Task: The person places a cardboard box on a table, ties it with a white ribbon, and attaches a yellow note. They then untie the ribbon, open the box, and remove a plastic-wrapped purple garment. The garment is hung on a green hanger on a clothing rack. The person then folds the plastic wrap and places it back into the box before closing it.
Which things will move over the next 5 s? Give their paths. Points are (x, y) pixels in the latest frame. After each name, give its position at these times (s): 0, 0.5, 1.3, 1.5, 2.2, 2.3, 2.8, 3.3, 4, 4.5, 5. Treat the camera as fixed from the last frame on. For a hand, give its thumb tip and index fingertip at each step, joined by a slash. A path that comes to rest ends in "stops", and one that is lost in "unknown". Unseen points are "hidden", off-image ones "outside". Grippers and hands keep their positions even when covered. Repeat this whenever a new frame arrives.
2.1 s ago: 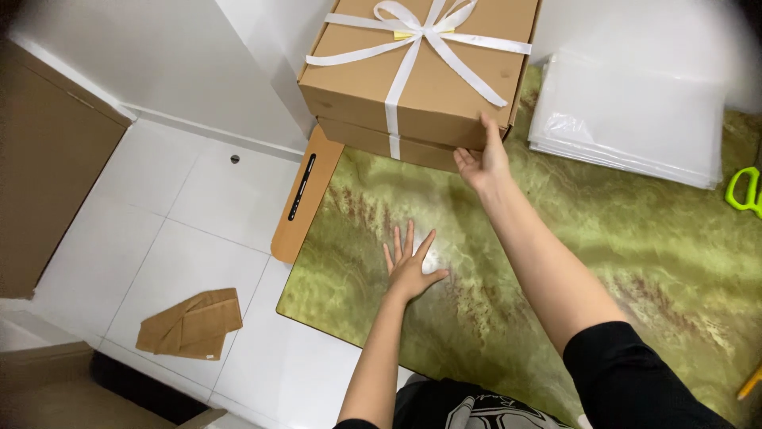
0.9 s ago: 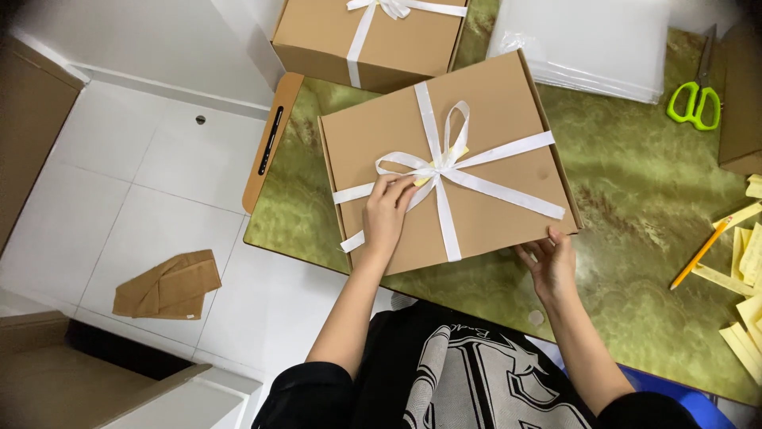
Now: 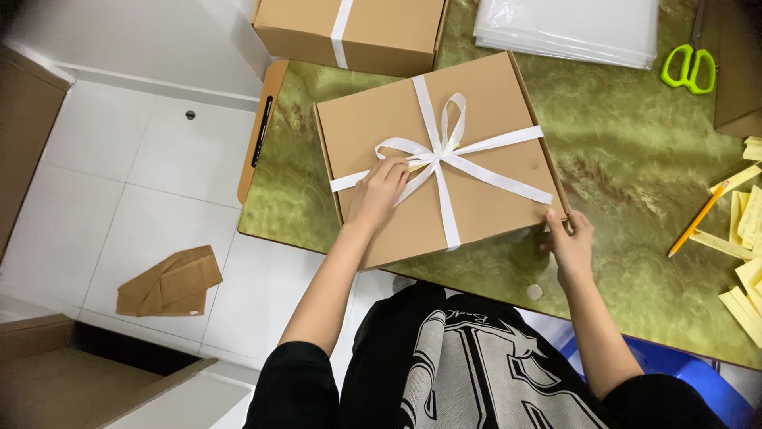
white ribbon: (436, 157) (436, 157) (436, 157) (436, 157) (436, 157) (446, 157) (445, 157) (441, 161) (442, 154) (458, 149) (458, 151)
yellow paper note: (421, 164) (412, 171) outside outside hidden hidden hidden hidden hidden hidden hidden
left hand: (406, 174)/(406, 173) (374, 185)/(378, 186) (612, 206)/(612, 202) (644, 200)/(645, 193) (439, 207)/(434, 190) (422, 215)/(410, 193) (443, 182)/(436, 186) (297, 219)/(300, 221) (412, 156)/(376, 133) (456, 123)/(438, 104) (467, 115)/(461, 109)
right hand: (550, 209)/(555, 212) (521, 184)/(530, 170) outside outside (534, 177)/(534, 164) (487, 180)/(495, 160) (476, 177)/(481, 180) (494, 170)/(489, 163) (704, 143)/(718, 122) (486, 188)/(496, 176) (459, 194)/(472, 182)

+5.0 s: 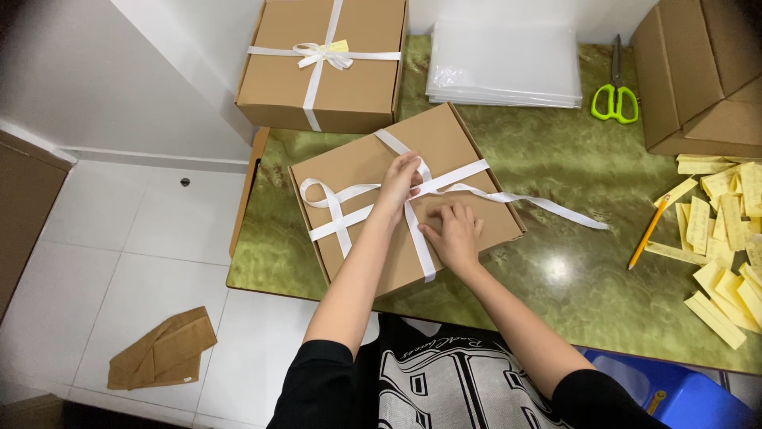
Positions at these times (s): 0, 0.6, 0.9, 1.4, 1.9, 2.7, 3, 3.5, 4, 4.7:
brown cardboard box: (405, 199) (407, 204) (410, 203) (407, 200) (408, 193) (411, 186) (445, 204) (494, 240) (548, 180) (529, 165)
white ribbon: (417, 191) (397, 189) (350, 204) (411, 198) (425, 195) (384, 187) (423, 188) (337, 181) (352, 220) (404, 250)
left hand: (418, 159)/(415, 155) (332, 110)/(324, 89) (223, 121)/(180, 104) (361, 169)/(363, 156) (435, 187)/(447, 179) (383, 190)/(383, 178) (432, 191)/(424, 181) (332, 166)/(329, 166) (283, 201)/(287, 200) (406, 252)/(413, 230)
right hand: (421, 229)/(432, 217) (420, 221)/(431, 204) (416, 222)/(423, 220) (568, 191)/(566, 193) (558, 244)/(564, 239) (461, 220)/(476, 227) (517, 211)/(526, 216) (592, 217)/(575, 221) (645, 214)/(627, 218) (602, 219)/(582, 225)

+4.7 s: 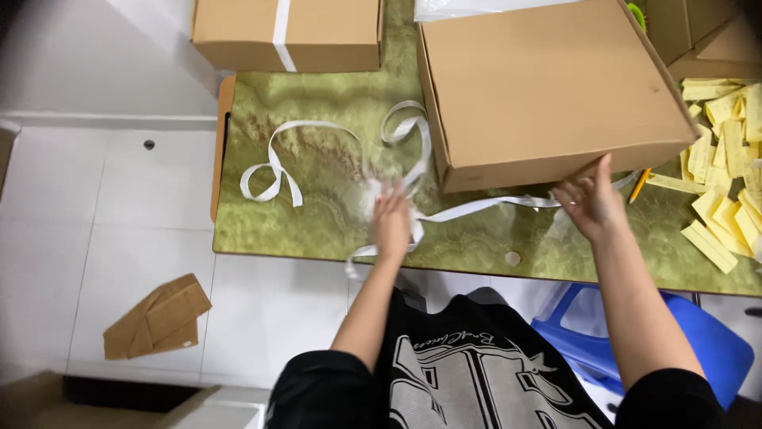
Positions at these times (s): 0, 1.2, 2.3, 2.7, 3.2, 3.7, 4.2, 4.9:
brown cardboard box: (554, 93) outside stops
white ribbon: (399, 203) (451, 344) outside outside outside outside outside outside
left hand: (400, 204)/(406, 180) (365, 393)/(367, 382) outside outside outside outside outside outside/(422, 389)
right hand: (608, 156)/(583, 164) (518, 319)/(515, 317) outside outside outside outside/(401, 424) outside outside

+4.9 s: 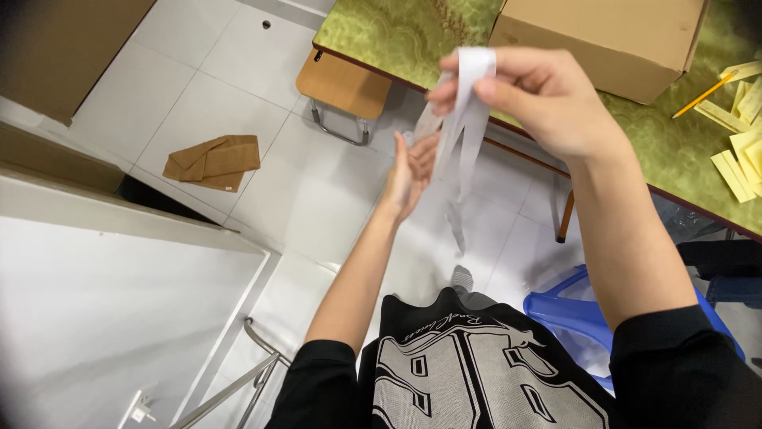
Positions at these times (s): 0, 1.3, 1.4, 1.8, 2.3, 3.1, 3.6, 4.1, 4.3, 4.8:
white ribbon: (462, 119) (432, 157) (428, 157) (406, 148) (446, 179) (679, 156) outside outside outside outside
left hand: (396, 134)/(444, 133) (462, 91)/(496, 99) (447, 78)/(482, 79) (396, 61)/(429, 58) (379, 121)/(399, 111) (664, 165)/(729, 104) outside outside outside outside
right hand: (476, 87)/(445, 66) (449, 142)/(417, 164) (442, 164)/(405, 183) (420, 219)/(417, 232) (490, 209)/(486, 220) (688, 152)/(678, 153) outside outside outside outside

